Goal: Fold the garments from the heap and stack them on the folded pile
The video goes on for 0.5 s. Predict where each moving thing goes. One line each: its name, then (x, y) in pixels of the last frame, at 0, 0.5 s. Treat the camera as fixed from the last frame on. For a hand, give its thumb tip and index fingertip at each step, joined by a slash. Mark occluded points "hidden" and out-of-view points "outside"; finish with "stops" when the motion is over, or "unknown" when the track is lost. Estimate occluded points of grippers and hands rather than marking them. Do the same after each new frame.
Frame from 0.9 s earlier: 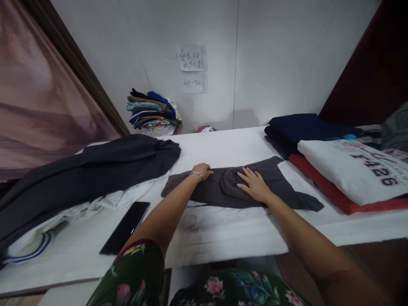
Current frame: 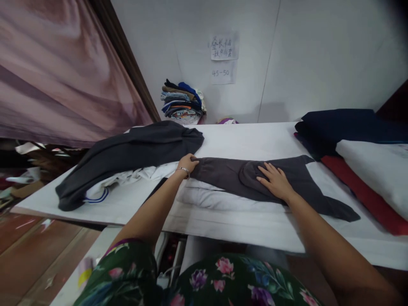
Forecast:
left hand: (197, 161)/(196, 159) (194, 164)/(190, 165)

